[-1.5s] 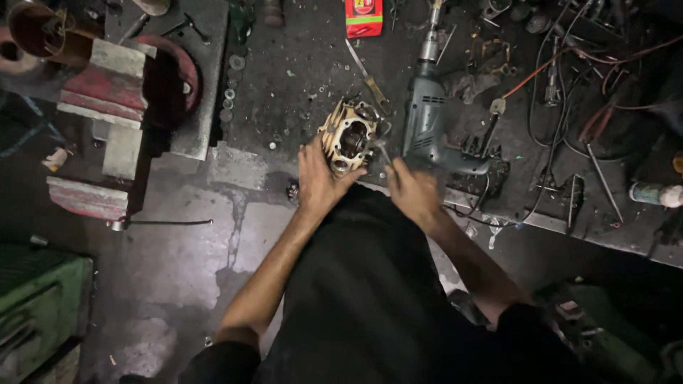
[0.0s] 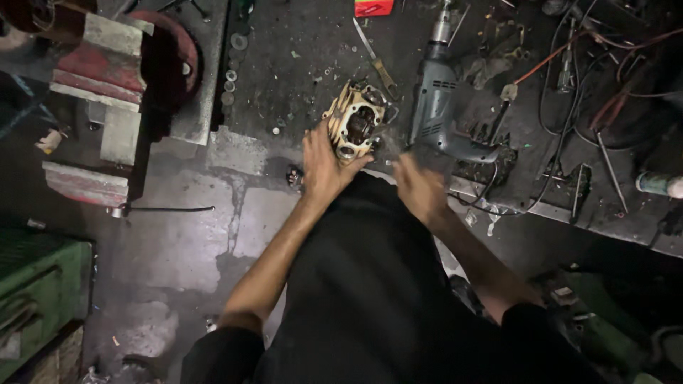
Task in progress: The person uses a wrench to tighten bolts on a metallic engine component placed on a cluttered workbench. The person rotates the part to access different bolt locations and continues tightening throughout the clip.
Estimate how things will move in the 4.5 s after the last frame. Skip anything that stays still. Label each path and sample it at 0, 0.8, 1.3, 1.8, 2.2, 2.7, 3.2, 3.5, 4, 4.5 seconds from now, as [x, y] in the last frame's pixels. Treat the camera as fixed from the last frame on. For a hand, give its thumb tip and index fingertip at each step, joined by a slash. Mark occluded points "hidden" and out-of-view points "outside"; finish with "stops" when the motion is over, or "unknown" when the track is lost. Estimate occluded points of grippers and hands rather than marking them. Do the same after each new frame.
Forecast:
tan metal engine cylinder head: [356, 122] [358, 124] [358, 124] [359, 122] [356, 123] [357, 127] [359, 127] [357, 125] [358, 125] [337, 135]
small metal hammer-like hand tool: [393, 149] [482, 204] [462, 173] [420, 158] [395, 168] [470, 208] [461, 172] [386, 154] [366, 164] [483, 149]
left hand: [372, 161]/[326, 118] [372, 161]/[328, 117] [372, 162]/[328, 119] [371, 162]/[329, 119] [373, 164]/[327, 121] [371, 166]/[327, 123] [370, 164]/[329, 121] [369, 162]/[327, 119] [372, 161]/[326, 119] [330, 148]/[307, 119]
right hand: [399, 172]/[403, 164] [465, 202]/[454, 198] [447, 195]/[439, 189] [416, 189]/[406, 180] [393, 184]/[396, 183] [424, 208]/[433, 192] [444, 177]/[434, 175] [395, 170]/[395, 172] [374, 178]/[377, 168] [453, 162]/[453, 153]

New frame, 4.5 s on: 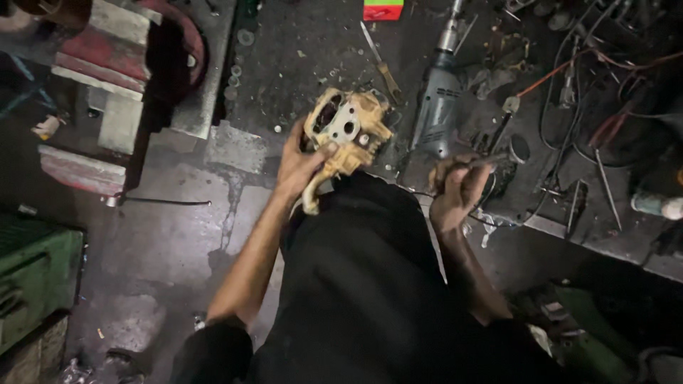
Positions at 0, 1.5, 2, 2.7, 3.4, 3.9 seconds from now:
tan metal engine cylinder head: [346, 132] [290, 104] [292, 105] [312, 103] stops
thin knife with tan handle: [381, 64] [382, 65] [376, 79] [367, 100] [365, 94] [375, 70]
left hand: [338, 145]/[316, 114] [259, 122]/[310, 132] [277, 157]/[252, 111] [322, 131]/[310, 75] [323, 128]/[294, 61] [313, 116]/[285, 75]
right hand: [460, 169]/[461, 161] [389, 78]/[403, 62] [408, 75]/[403, 62] [362, 115]/[362, 105] [369, 105]/[367, 97] [376, 91]/[377, 82]

